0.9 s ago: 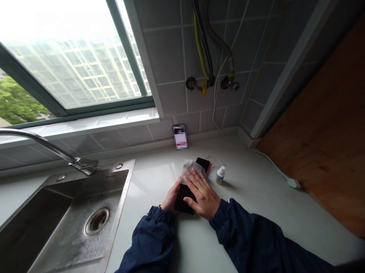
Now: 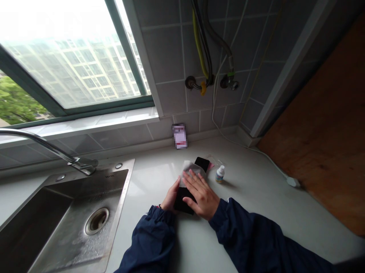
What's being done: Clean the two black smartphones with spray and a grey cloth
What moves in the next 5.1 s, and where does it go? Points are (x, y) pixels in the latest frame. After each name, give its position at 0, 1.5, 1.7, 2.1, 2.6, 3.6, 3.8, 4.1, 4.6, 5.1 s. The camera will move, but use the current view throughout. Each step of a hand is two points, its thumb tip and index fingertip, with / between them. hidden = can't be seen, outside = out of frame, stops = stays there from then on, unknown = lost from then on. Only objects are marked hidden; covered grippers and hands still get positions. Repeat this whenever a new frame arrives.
black smartphone: (185, 193) (185, 193) (186, 191) (187, 192) (187, 192) (187, 182) (188, 183) (187, 185) (186, 184) (186, 190)
grey cloth: (192, 173) (190, 176) (193, 174) (194, 173) (193, 174) (185, 187) (187, 187) (192, 183) (186, 189) (194, 178)
left hand: (181, 176)/(193, 177) (181, 177)/(191, 175) (180, 175)/(192, 176) (182, 176)/(192, 177) (182, 178)/(188, 179) (176, 175)/(186, 181) (172, 174)/(186, 180) (171, 174)/(190, 177) (170, 173)/(190, 174) (172, 173)/(189, 171)
right hand: (185, 198)/(182, 179) (183, 204)/(179, 183) (184, 199)/(182, 178) (184, 199)/(183, 177) (184, 198)/(184, 176) (184, 207)/(176, 191) (182, 211)/(175, 190) (183, 205)/(179, 183) (182, 215)/(173, 203) (184, 197)/(183, 176)

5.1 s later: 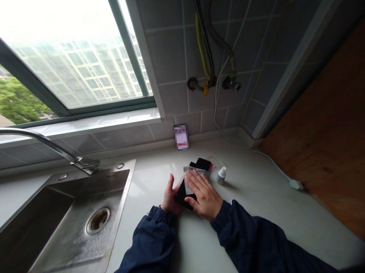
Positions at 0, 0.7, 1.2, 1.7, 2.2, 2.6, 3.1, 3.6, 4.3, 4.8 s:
grey cloth: (195, 179) (197, 179) (196, 179) (190, 189) (199, 174) (203, 171) (201, 175) (195, 182) (186, 189) (186, 190)
left hand: (173, 174)/(191, 171) (177, 175)/(193, 173) (179, 177)/(193, 176) (174, 173)/(190, 174) (177, 176)/(193, 172) (180, 180)/(195, 174) (182, 182)/(196, 176) (177, 176)/(194, 177) (166, 174)/(186, 172) (166, 174)/(186, 170)
right hand: (186, 198)/(185, 177) (185, 199)/(185, 176) (185, 203)/(184, 178) (181, 224)/(175, 199) (188, 194)/(188, 172) (192, 188)/(194, 167) (190, 191)/(189, 171) (184, 206)/(180, 184) (181, 222)/(174, 203) (182, 219)/(173, 201)

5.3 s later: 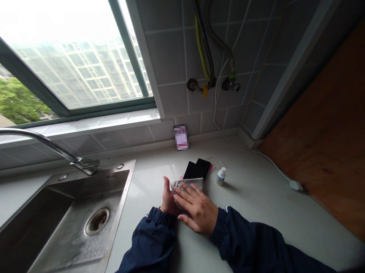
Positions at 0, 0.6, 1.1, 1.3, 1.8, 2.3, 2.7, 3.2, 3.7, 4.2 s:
black smartphone: (188, 184) (188, 184) (188, 185) (188, 188) (190, 194) (182, 178) (185, 185) (185, 182) (185, 183) (188, 188)
grey cloth: (188, 190) (187, 190) (186, 190) (194, 184) (201, 173) (186, 184) (197, 172) (195, 174) (199, 171) (194, 182)
left hand: (166, 176)/(187, 177) (166, 177)/(188, 175) (166, 176)/(187, 175) (171, 177)/(193, 177) (179, 184)/(192, 175) (168, 175)/(185, 171) (173, 177)/(187, 172) (170, 176)/(185, 170) (170, 175)/(188, 170) (174, 177)/(191, 175)
right hand: (180, 216)/(173, 196) (180, 218)/(173, 201) (180, 220)/(173, 198) (183, 209)/(178, 186) (190, 190)/(191, 169) (183, 210)/(178, 188) (191, 190)/(191, 171) (193, 186)/(187, 175) (195, 184)/(192, 169) (184, 205)/(181, 181)

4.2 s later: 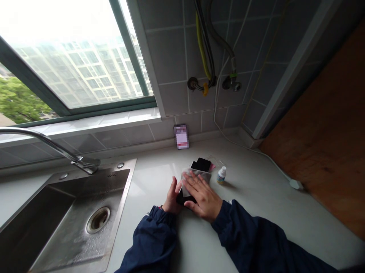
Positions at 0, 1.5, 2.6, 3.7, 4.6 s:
grey cloth: (195, 180) (188, 189) (189, 190) (195, 178) (201, 173)
right hand: (185, 204)/(181, 180) (183, 223)/(175, 204) (179, 222)/(173, 199) (185, 200)/(183, 178) (190, 192)/(189, 172)

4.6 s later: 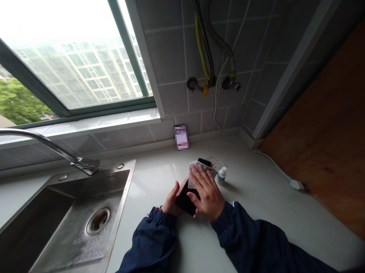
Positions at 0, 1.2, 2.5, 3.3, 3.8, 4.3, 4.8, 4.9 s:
black smartphone: hidden (186, 183) (178, 184) (177, 183) (178, 185) (179, 185) (176, 191) (176, 191)
grey cloth: (201, 174) (195, 169) (197, 208) (202, 223) stops
right hand: (189, 192)/(189, 172) (197, 185)/(190, 176) (191, 191)/(187, 190) (192, 190)/(187, 190) (192, 191)/(188, 193) (199, 184)/(199, 190) (201, 184)/(200, 191) (203, 183)/(201, 190)

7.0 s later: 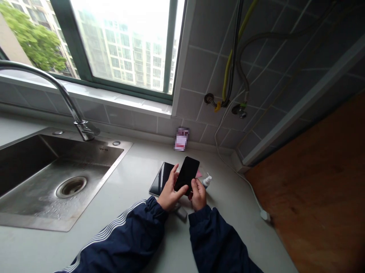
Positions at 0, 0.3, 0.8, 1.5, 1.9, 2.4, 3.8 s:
black smartphone: (186, 175) (180, 182) (176, 183) (176, 182) (178, 183) stops
small white spray bottle: (206, 182) (206, 182) (206, 182) (207, 187) (201, 195) (201, 197) (208, 188)
left hand: (186, 183)/(178, 164) (173, 170)/(186, 171) (169, 170)/(182, 170) (169, 170)/(182, 170) (172, 169)/(186, 172) (176, 171)/(190, 177) (173, 171)/(186, 172)
right hand: (193, 180)/(190, 187) (187, 181)/(185, 190) (200, 187)/(196, 186) (203, 179)/(201, 184) (207, 180)/(196, 192) (207, 177)/(196, 195) (204, 178)/(204, 185)

